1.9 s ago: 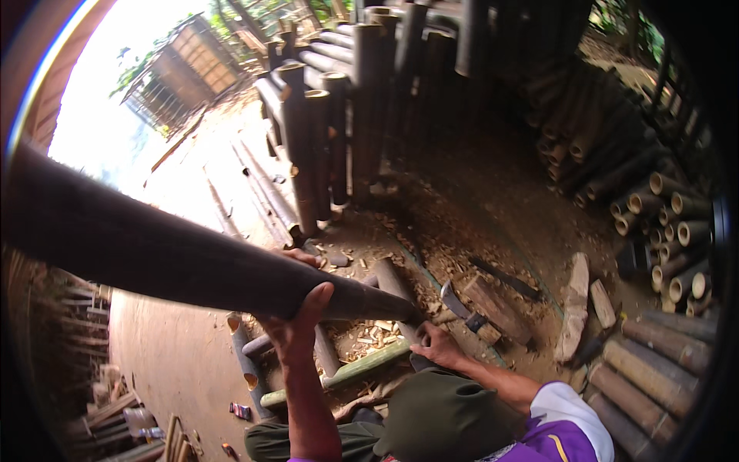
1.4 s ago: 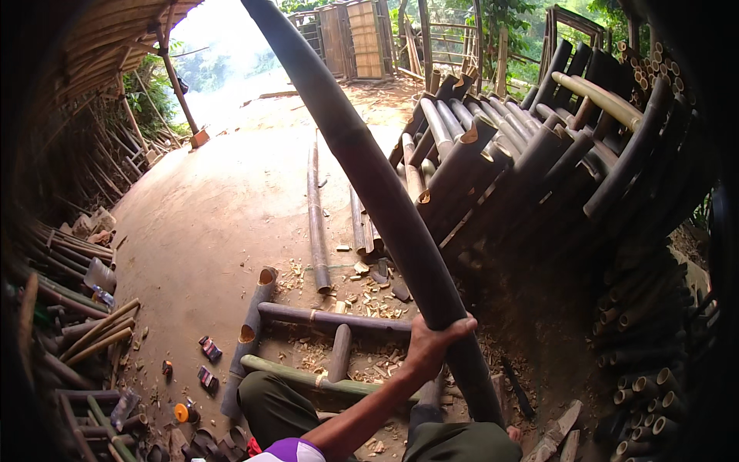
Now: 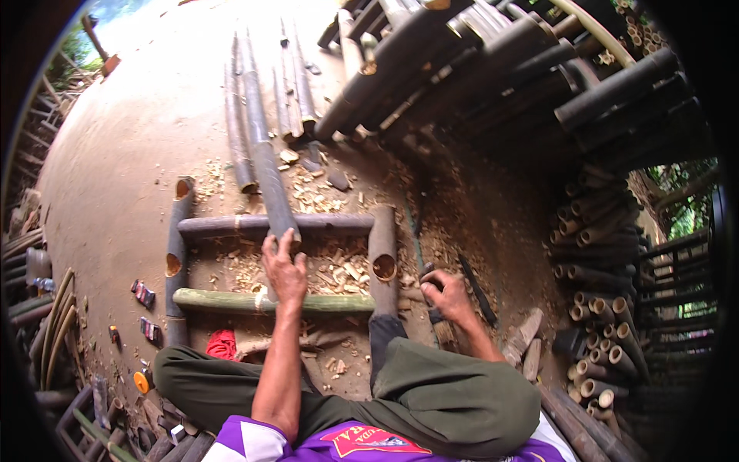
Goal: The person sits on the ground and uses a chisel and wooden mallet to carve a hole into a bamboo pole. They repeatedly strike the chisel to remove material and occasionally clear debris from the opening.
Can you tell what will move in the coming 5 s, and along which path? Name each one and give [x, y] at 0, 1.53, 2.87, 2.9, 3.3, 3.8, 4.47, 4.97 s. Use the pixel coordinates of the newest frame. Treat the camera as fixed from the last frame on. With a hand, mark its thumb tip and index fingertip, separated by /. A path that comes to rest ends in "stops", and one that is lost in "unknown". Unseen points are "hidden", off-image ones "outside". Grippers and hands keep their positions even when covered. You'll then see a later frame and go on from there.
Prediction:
long dark bamboo pole: [263, 156] [276, 190] stops
carving knife with black-wrapped handle: [434, 307] hidden [410, 309] [411, 310] [412, 313] [399, 302] [366, 317] [406, 332]
left hand: [300, 256]/[287, 232] [437, 267]/[455, 232] [424, 317]/[445, 264] [422, 320]/[444, 269] [423, 316]/[440, 273] [384, 322]/[381, 278] [344, 322]/[338, 306] [417, 345]/[390, 337]
right hand: [424, 285]/[424, 281] [441, 273]/[439, 261] [420, 329]/[414, 309] [416, 332]/[413, 312] [427, 334]/[423, 310] [397, 290]/[379, 292] [385, 291]/[369, 300] [397, 292]/[396, 311]

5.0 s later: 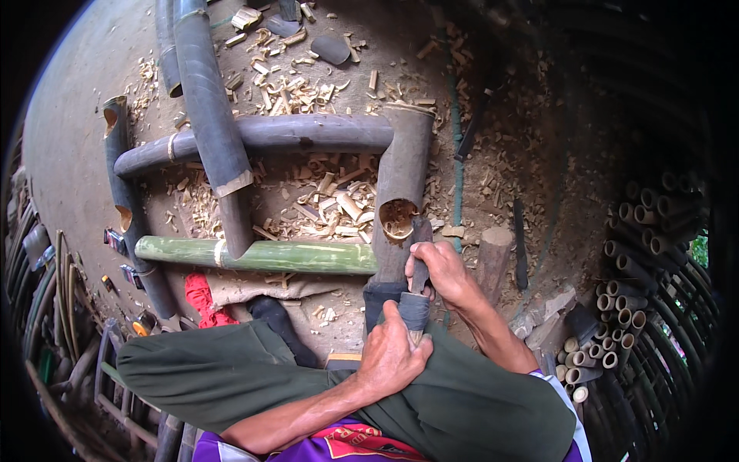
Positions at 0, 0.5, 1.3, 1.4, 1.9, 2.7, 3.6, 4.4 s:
carving knife with black-wrapped handle: [416, 300] [339, 274] [361, 253] [371, 253] [370, 298] [402, 295] [368, 247] [488, 198]
left hand: [423, 340]/[393, 312] [332, 309]/[311, 289] [329, 288]/[312, 269] [342, 281]/[330, 265] [318, 313]/[316, 291] [405, 332]/[382, 318] [339, 284]/[328, 278] [459, 226]/[503, 177]
right hand: [415, 248]/[409, 273] [369, 231]/[355, 242] [391, 223]/[374, 225] [400, 223]/[382, 224] [403, 268]/[379, 273] [409, 252]/[404, 277] [382, 237]/[354, 235] [453, 210]/[455, 189]

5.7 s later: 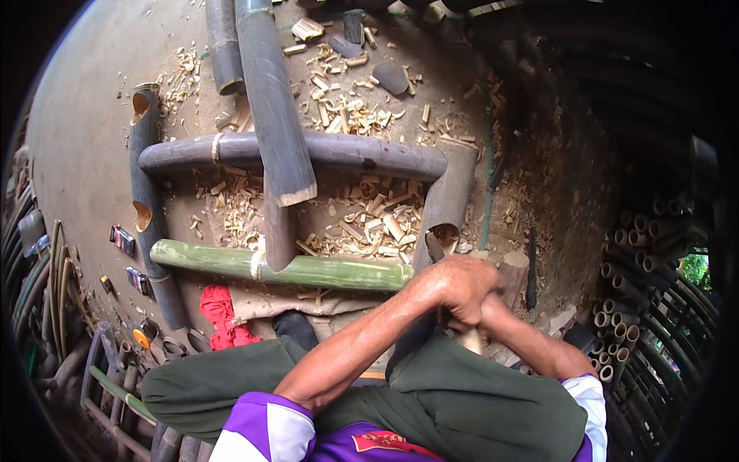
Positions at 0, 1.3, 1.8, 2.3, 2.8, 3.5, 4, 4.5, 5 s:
long dark bamboo pole: [270, 92] [270, 92] [270, 92] [246, 23] outside [363, 46] hidden hidden hidden
carving knife with black-wrapped handle: [453, 295] hidden [476, 268] [477, 302] stops
left hand: [458, 321]/[492, 285] [478, 286]/[498, 243] [432, 222]/[408, 218] [308, 165]/[274, 164] [442, 259]/[432, 247] [461, 242]/[474, 235] [576, 380]/[587, 313] unknown
right hand: [449, 316]/[446, 285] [453, 291]/[447, 270] [458, 272]/[475, 260] [464, 277]/[482, 260] [445, 256]/[442, 231] [487, 392]/[509, 362] [468, 311]/[488, 270] [448, 269]/[460, 234] [463, 265]/[467, 224]

